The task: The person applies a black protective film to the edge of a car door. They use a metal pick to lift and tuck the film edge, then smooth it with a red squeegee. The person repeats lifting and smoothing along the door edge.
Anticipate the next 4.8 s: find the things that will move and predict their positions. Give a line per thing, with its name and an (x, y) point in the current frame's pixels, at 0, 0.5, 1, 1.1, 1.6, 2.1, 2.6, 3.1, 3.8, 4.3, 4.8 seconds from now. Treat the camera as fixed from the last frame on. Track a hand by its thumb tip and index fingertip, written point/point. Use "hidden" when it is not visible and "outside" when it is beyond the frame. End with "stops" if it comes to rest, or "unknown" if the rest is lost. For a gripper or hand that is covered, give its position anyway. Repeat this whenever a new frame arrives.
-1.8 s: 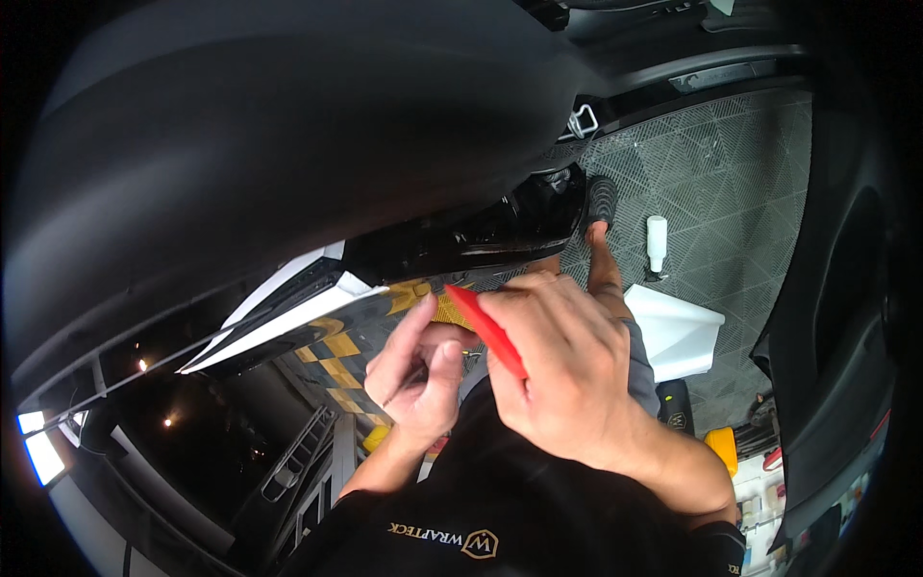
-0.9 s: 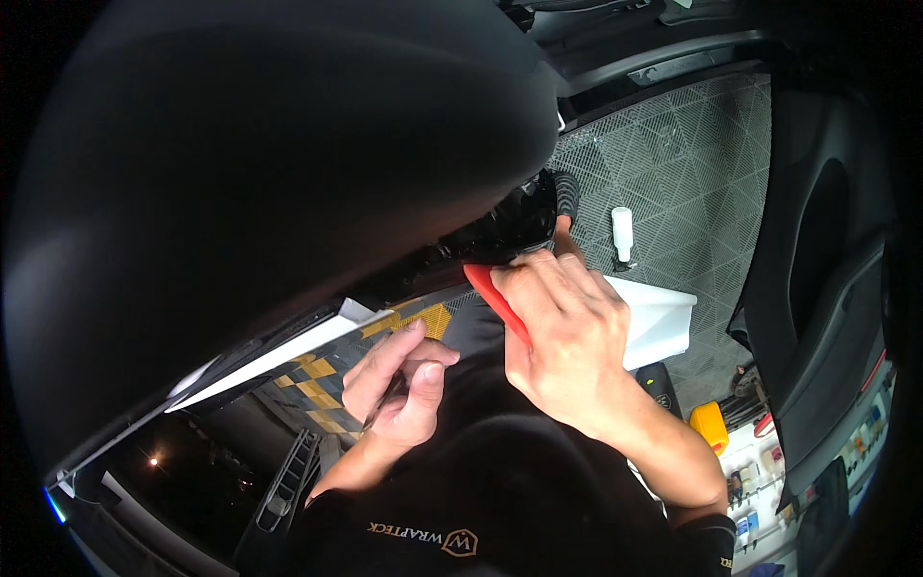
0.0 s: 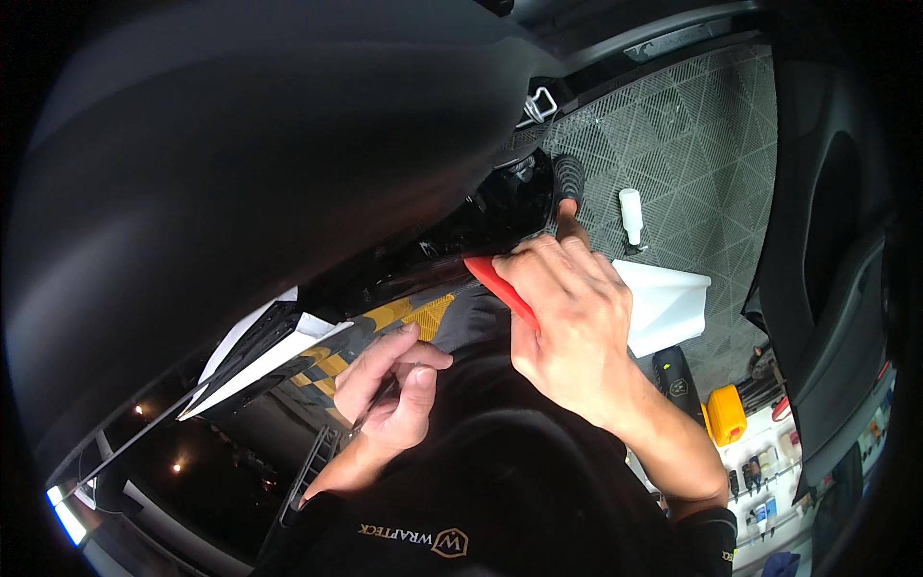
red squeegee: (500, 290) (475, 313) (507, 283) (513, 269) (515, 296) (483, 272) (512, 384) (557, 441) (461, 446) (408, 358) (408, 370)
slim metal utility knife: (375, 402) (383, 403) (372, 392) (375, 386) (395, 401) (389, 402) (430, 388) (477, 400) (595, 285) (486, 265) (434, 244)
left hand: (430, 371)/(408, 325) (440, 372)/(421, 326) (428, 367)/(411, 325) (430, 362)/(415, 318) (448, 370)/(440, 326) (445, 371)/(433, 327) (490, 379)/(480, 344) (494, 421)/(517, 409) (407, 433)/(432, 390) (399, 323)/(321, 285) (409, 336)/(337, 293)
right hand: (526, 297)/(509, 267) (504, 316)/(484, 284) (525, 285)/(507, 274) (534, 283)/(520, 268) (533, 306)/(523, 275) (493, 284)/(488, 255) (510, 387)/(532, 366) (524, 415)/(524, 379) (604, 296)/(593, 282) (535, 258)/(526, 246) (493, 254)/(487, 236)

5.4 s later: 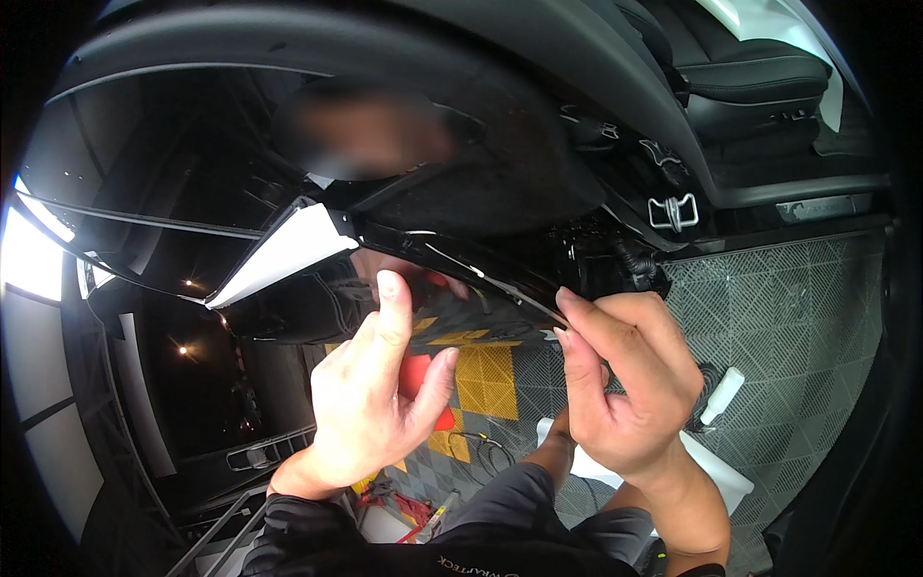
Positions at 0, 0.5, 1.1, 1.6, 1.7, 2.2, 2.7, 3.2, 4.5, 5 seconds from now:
red squeegee: (418, 384) (417, 384) (414, 382) (410, 384) (410, 381) (405, 381) (400, 379) (397, 379) (398, 398) (401, 397)
slim metal utility knife: (505, 287) (504, 285) (524, 301) (551, 312) (555, 314) (571, 326) (590, 337) (602, 344) (623, 334) (621, 330)
left hand: (443, 356)/(394, 260) (440, 355)/(396, 260) (436, 356)/(392, 261) (432, 354)/(376, 260) (431, 353)/(372, 259) (423, 352)/(351, 252) (418, 349)/(338, 251) (408, 344)/(320, 252) (392, 333)/(285, 251) (398, 328)/(286, 240)
right hand: (571, 330)/(565, 295) (572, 327)/(566, 292) (582, 334)/(584, 308) (609, 340)/(610, 311) (610, 341)/(613, 314) (621, 348)/(626, 326) (631, 354)/(638, 336) (639, 357)/(646, 341) (662, 346)/(663, 329) (664, 351)/(668, 334)

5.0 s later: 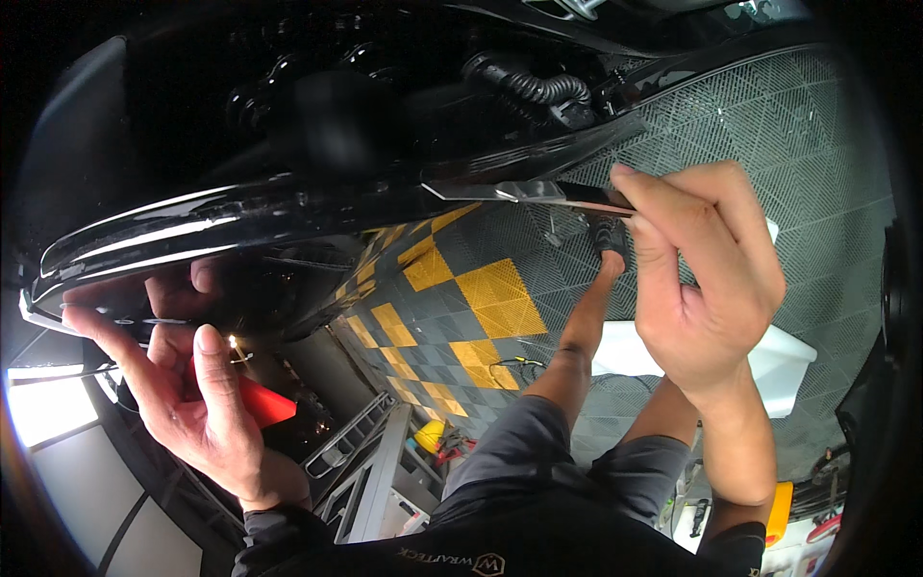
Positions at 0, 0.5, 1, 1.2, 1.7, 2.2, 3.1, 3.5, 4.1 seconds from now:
red squeegee: (252, 397) (248, 393) (249, 397) (259, 392) (245, 374) (249, 390) (239, 374) stops
slim metal utility knife: (537, 193) (539, 186) (558, 217) (601, 250) (535, 354) (511, 313) (542, 328) (507, 330) (510, 325)
left hand: (196, 324)/(88, 296) (195, 318)/(85, 293) (195, 320)/(76, 306) (213, 321)/(99, 293) (250, 317)/(123, 262) (259, 334)/(141, 269) (254, 330)/(143, 264) (261, 328)/(146, 262) (252, 325)/(142, 264)
right hand: (635, 207)/(625, 173) (641, 194)/(631, 162) (656, 207)/(644, 178) (628, 272)/(626, 241) (488, 207)/(469, 178) (494, 202)/(476, 181) (508, 186)/(494, 155) (496, 181)/(488, 155) (508, 192)/(479, 141)

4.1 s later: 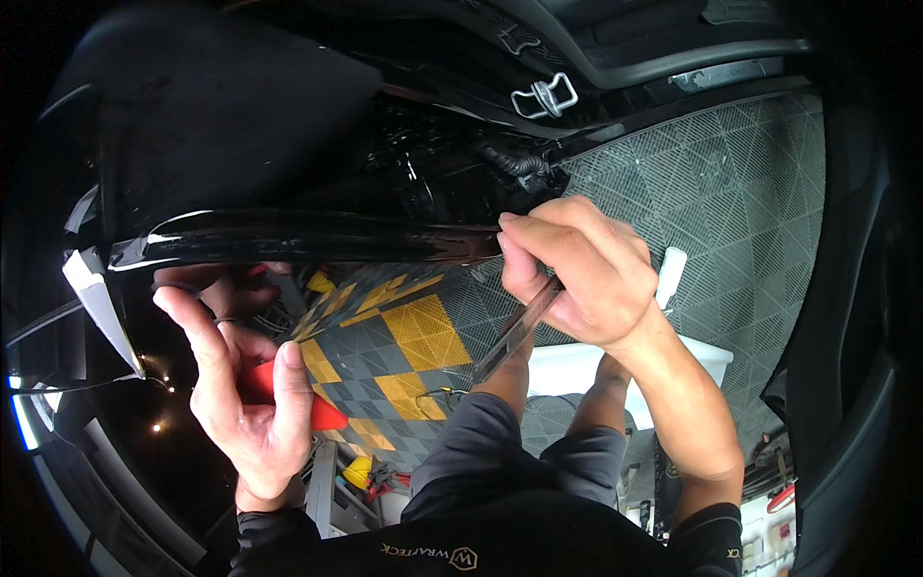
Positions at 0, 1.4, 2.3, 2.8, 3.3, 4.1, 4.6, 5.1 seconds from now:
red squeegee: (277, 392) (277, 397) (283, 396) (283, 407) (334, 426) (403, 473) (419, 466) (500, 430)
slim metal utility knife: (518, 330) (490, 333) (491, 305) (555, 252) (381, 27) (843, 210) (467, 402) (458, 349)
thin strip of trimmed film: hidden hidden (475, 230) (470, 180) (294, 50) hidden hidden hidden
left hand: (283, 345)/(164, 276) (288, 352)/(165, 278) (290, 348)/(180, 266) (294, 359)/(207, 274) (349, 372)/(300, 276) (439, 457)/(455, 415) (488, 397)/(515, 402) (483, 335)/(524, 354)
right hand: (510, 247)/(508, 217) (509, 240)/(515, 234) (507, 230)/(506, 216) (553, 125)/(523, 108) unknown

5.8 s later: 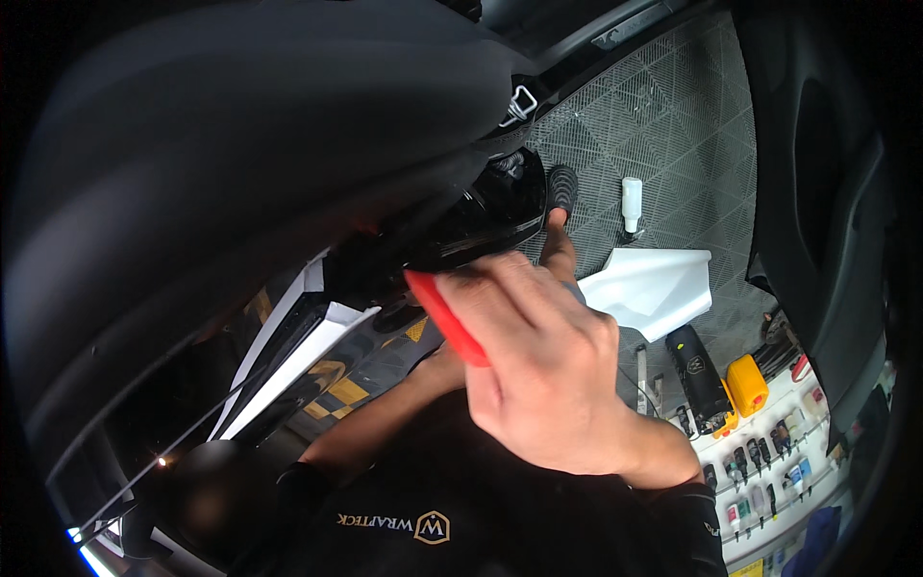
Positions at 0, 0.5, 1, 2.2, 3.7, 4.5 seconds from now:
red squeegee: (444, 317) (521, 274) (479, 294) (484, 291) (484, 301) (462, 299)
left hand: (533, 357)/(531, 345) (524, 358)/(515, 351) (533, 352)/(527, 350) (519, 342)/(518, 325) (529, 342)/(533, 330) (511, 337)/(511, 329)
right hand: (484, 327)/(456, 280) (542, 283)/(519, 249) (514, 302)/(479, 268) (495, 290)/(486, 262) (502, 295)/(481, 265) (496, 298)/(470, 263)

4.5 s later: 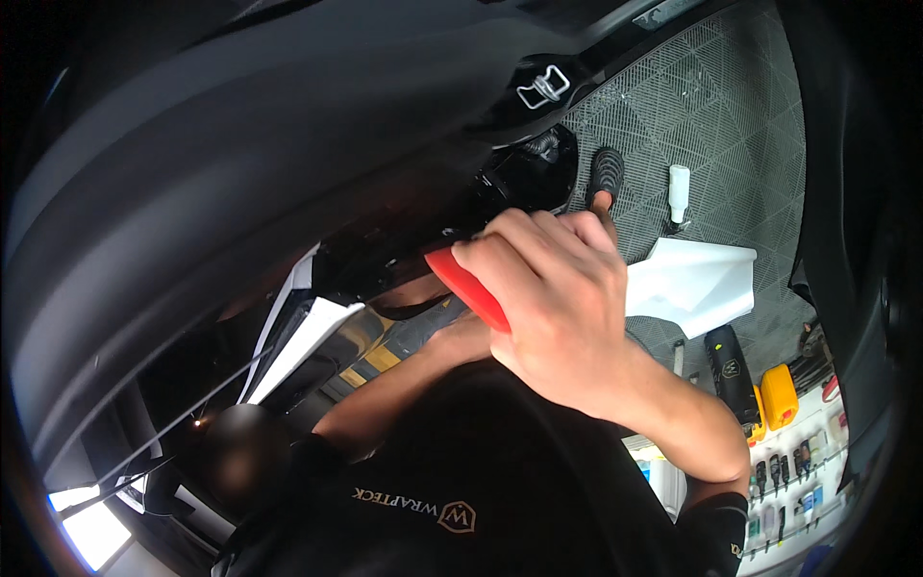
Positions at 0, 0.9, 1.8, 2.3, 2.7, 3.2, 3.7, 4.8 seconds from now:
red squeegee: (467, 288) (542, 250) (555, 236) (566, 223) (572, 221) (569, 241) (564, 264) (564, 175)
slim metal utility knife: hidden hidden hidden hidden hidden (572, 293) hidden (548, 312)
left hand: (537, 324)/(539, 315) (545, 324)/(543, 320) (565, 332)/(565, 322) (578, 340)/(578, 328) (579, 336)/(579, 322) (578, 310)/(576, 302) (550, 310)/(548, 305) (558, 315)/(554, 312)
right hand: (505, 288)/(475, 253) (535, 274)/(534, 238) (528, 266)/(548, 231) (553, 250)/(562, 222) (551, 246)/(562, 219) (553, 328)/(543, 251) (553, 264)/(533, 230) (563, 170)/(564, 139)

